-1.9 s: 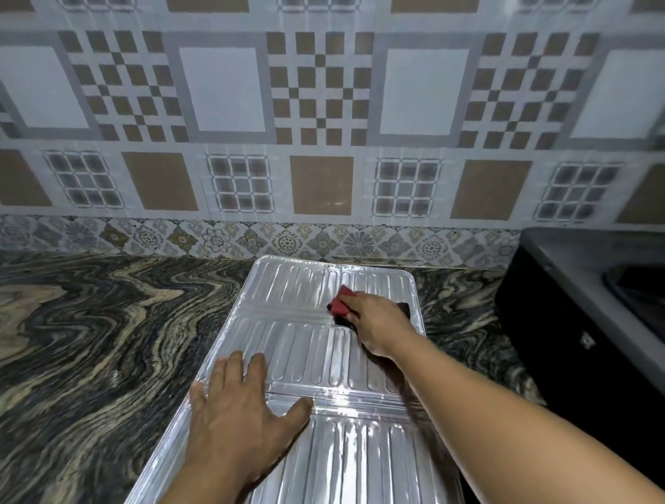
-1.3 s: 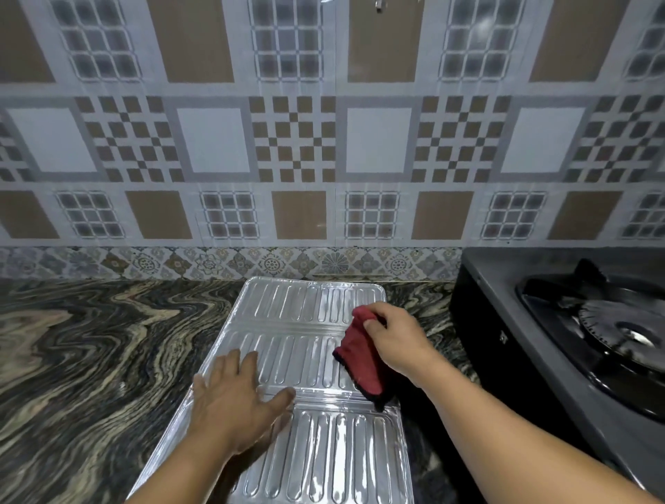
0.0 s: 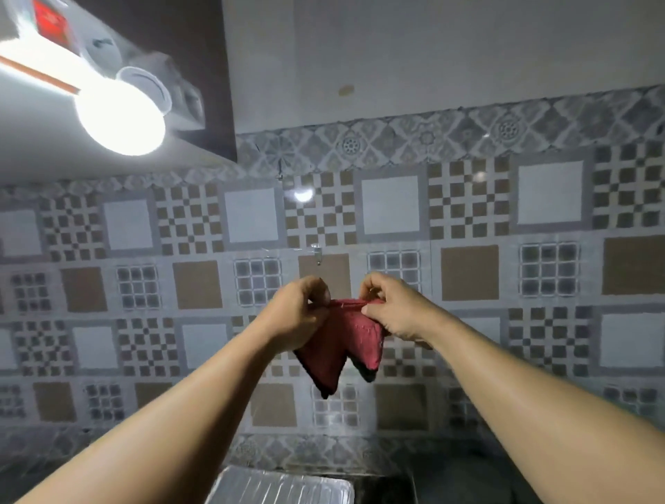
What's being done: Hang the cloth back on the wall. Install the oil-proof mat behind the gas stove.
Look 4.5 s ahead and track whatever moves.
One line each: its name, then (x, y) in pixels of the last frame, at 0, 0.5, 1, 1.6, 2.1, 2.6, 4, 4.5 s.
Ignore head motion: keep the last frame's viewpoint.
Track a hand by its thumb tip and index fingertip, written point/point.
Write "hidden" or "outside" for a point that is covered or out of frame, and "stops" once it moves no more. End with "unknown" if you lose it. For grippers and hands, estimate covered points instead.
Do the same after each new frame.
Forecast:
red cloth with black trim: (341, 339) (316, 286) stops
ribbed aluminum foil mat: (283, 489) (283, 489) (283, 489) (283, 489) (283, 489) outside outside outside
left hand: (319, 310)/(326, 306) (305, 260)/(313, 257) (303, 264)/(308, 264) (287, 305)/(297, 281) outside outside outside outside
right hand: (366, 310)/(359, 303) (322, 258)/(329, 261) (324, 262)/(330, 264) (348, 308)/(336, 277) outside/(254, 490) outside outside outside

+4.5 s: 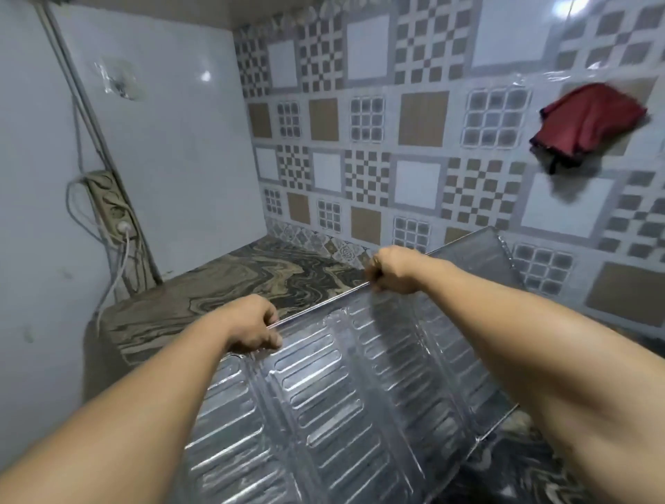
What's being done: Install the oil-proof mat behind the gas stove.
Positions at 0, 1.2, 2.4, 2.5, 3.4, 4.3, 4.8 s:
ribbed aluminum foil mat: (348, 390) (458, 227) outside outside outside outside outside
left hand: (282, 345)/(269, 336) (397, 167)/(390, 159) outside outside (660, 259)/(647, 258) outside outside
right hand: (384, 286)/(380, 292) outside/(631, 114) outside outside outside outside outside

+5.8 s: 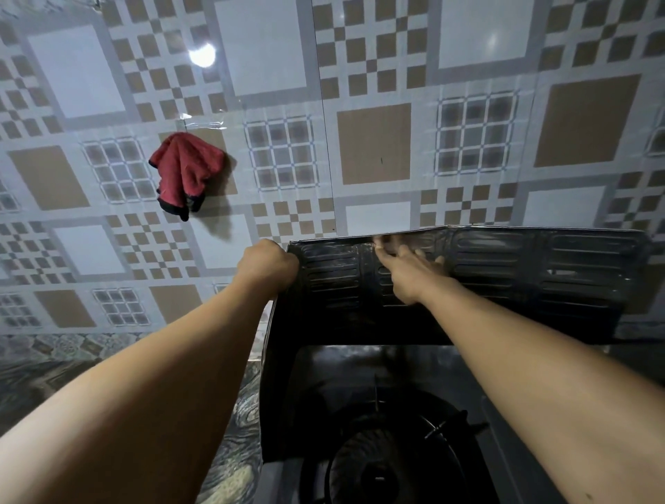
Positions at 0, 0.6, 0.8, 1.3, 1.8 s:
left hand: (285, 259)/(279, 269) (281, 261)/(280, 272) (281, 260)/(275, 273) (279, 259)/(267, 266) (276, 260)/(263, 265)
right hand: (411, 282)/(375, 237) (402, 286)/(370, 235) (400, 287)/(366, 238) (403, 287)/(372, 250) (407, 289)/(371, 252)

